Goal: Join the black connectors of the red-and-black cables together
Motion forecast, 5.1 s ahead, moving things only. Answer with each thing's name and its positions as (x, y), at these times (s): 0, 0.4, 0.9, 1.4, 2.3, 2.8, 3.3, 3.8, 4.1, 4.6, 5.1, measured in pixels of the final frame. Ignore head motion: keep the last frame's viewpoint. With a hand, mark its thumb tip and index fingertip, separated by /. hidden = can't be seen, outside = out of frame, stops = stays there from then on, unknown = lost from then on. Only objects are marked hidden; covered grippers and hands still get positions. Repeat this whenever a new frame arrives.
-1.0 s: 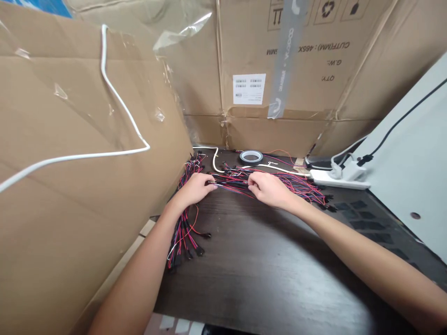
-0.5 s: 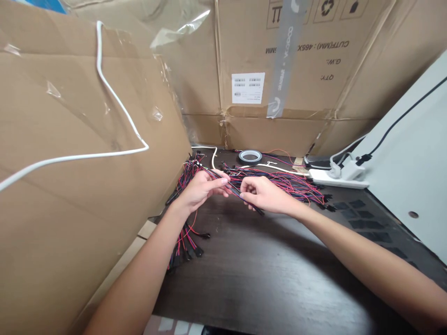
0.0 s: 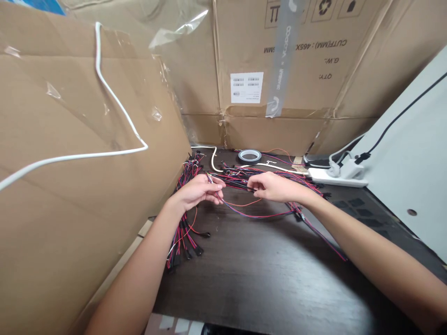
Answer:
red-and-black cable harness: (244, 213) (244, 210) (247, 214) (248, 213) (250, 225) (251, 232) (244, 219) (244, 221) (244, 220) (243, 219) (259, 214)
red-and-black cable harness: (302, 216) (297, 216) (298, 218) (297, 219) (302, 206) (307, 207) hidden hidden hidden hidden hidden
left hand: (224, 189)/(224, 187) (218, 187)/(215, 186) (218, 189)/(216, 188) (218, 189)/(215, 188) (218, 191)/(218, 190) (219, 188)/(218, 193) (211, 181)/(207, 175) (212, 192)/(208, 192) (206, 194)/(203, 200) (195, 201)/(196, 207) (195, 213)/(196, 219)
right hand: (258, 194)/(252, 193) (273, 203)/(269, 202) (283, 202)/(280, 198) (283, 199)/(282, 201) (284, 191)/(281, 193) (287, 192)/(285, 189) (277, 241)/(269, 231) (287, 216)/(278, 214) (276, 221)/(268, 211) (270, 215)/(263, 217) (275, 217)/(269, 213)

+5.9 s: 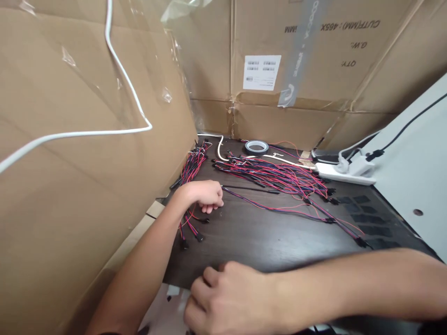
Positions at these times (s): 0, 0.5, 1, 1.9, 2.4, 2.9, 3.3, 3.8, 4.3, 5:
red-and-black cable harness: (272, 209) (273, 209) (273, 210) (271, 207) (260, 206) (262, 208) (259, 208) (262, 203) stops
strip of black tape: hidden hidden hidden (309, 189) (342, 186) (337, 189) (342, 191) (361, 189) (351, 186) (341, 186)
left hand: (221, 207)/(215, 211) (225, 196)/(223, 200) (240, 199)/(241, 202) (244, 198)/(243, 201) (320, 215)/(324, 217) (323, 220)/(319, 220) (313, 218)/(307, 219) (301, 209)/(295, 210) (295, 208)/(300, 210) (293, 211)/(302, 210)

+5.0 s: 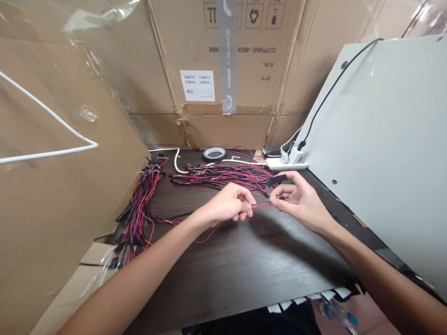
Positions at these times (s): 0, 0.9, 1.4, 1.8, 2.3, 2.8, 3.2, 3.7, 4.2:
red-and-black cable harness: (220, 210) (220, 215) (235, 213) (240, 205) (246, 203) (236, 209) (220, 217) (222, 219) (233, 215)
strip of black tape: (277, 180) (270, 189) (294, 179) (303, 179) (301, 183) (286, 185) (267, 189) (272, 191) (288, 182)
left hand: (248, 211)/(255, 208) (256, 213)/(257, 215) (251, 214)/(248, 218) (252, 209)/(247, 210) (252, 204)/(252, 207) (250, 212)/(262, 211) (266, 209)/(262, 213) (264, 213)/(258, 216) (259, 212)/(262, 213)
right hand: (271, 201)/(278, 181) (265, 209)/(268, 188) (284, 198)/(293, 181) (294, 196)/(303, 181) (294, 198)/(298, 183) (280, 201)/(282, 185) (265, 205)/(264, 188) (272, 207)/(271, 190) (283, 199)/(289, 182)

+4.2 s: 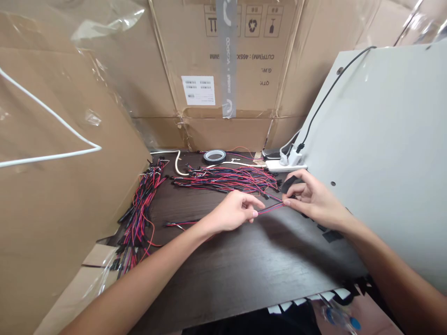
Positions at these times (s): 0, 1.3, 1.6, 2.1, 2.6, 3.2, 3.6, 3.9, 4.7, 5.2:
red-and-black cable harness: (234, 216) (225, 183) (201, 191) (188, 190) (190, 194) (190, 193) (192, 194) (192, 194) (190, 198) (187, 197)
strip of black tape: (288, 183) (246, 153) (195, 166) (177, 167) (170, 171) (175, 170) (175, 172) (177, 172) (179, 174) (178, 176)
left hand: (259, 213)/(263, 214) (233, 184)/(234, 193) (206, 190)/(208, 199) (191, 190)/(194, 192) (194, 193)/(194, 196) (192, 193)/(192, 195) (192, 195)/(193, 198) (191, 195)/(191, 197) (188, 200)/(187, 202) (185, 199)/(185, 201)
right hand: (283, 200)/(288, 183) (255, 181)/(245, 156) (214, 188)/(195, 166) (201, 187)/(179, 167) (204, 188)/(173, 169) (203, 186)/(177, 169) (203, 190)/(180, 170) (203, 194)/(180, 172) (197, 197)/(182, 176) (193, 194)/(181, 176)

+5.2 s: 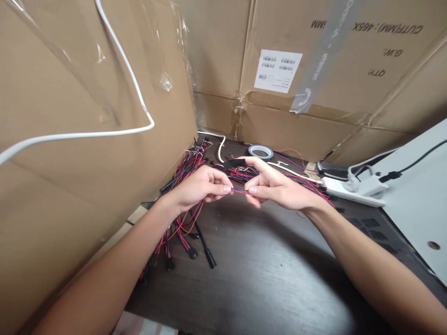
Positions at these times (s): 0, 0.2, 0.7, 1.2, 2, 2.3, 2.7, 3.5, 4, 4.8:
strip of black tape: (234, 163) (235, 158) (236, 157) (236, 161) (233, 168) (235, 166) (235, 166) (235, 168) (238, 172) (245, 181)
right hand: (247, 191)/(235, 163) (247, 192)/(236, 159) (246, 187)/(237, 161) (246, 187)/(236, 163) (244, 193)/(233, 169) (246, 191)/(236, 166) (246, 191)/(236, 166) (246, 191)/(236, 168) (247, 188)/(239, 173) (243, 191)/(244, 187)

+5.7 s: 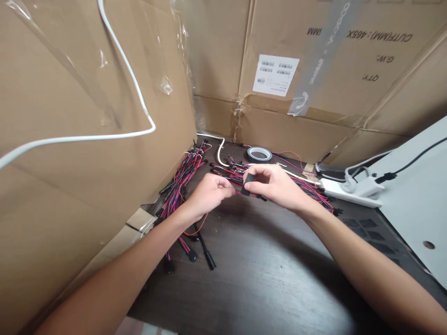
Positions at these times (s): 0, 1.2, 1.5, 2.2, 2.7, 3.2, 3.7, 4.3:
strip of black tape: (248, 182) (242, 174) (243, 185) (243, 190) (243, 188) (243, 188) (239, 182) (238, 179)
left hand: (238, 192)/(235, 196) (236, 195)/(236, 197) (239, 200)/(235, 203) (237, 200)/(236, 204) (236, 201)/(235, 204) (236, 201)/(234, 204) (238, 194)/(232, 196) (238, 187)/(232, 190)
right hand: (246, 186)/(248, 187) (244, 191)/(238, 176) (242, 196)/(243, 189) (242, 200)/(243, 199) (242, 198)/(244, 195) (242, 198)/(242, 192) (241, 194)/(234, 173) (241, 189)/(243, 181)

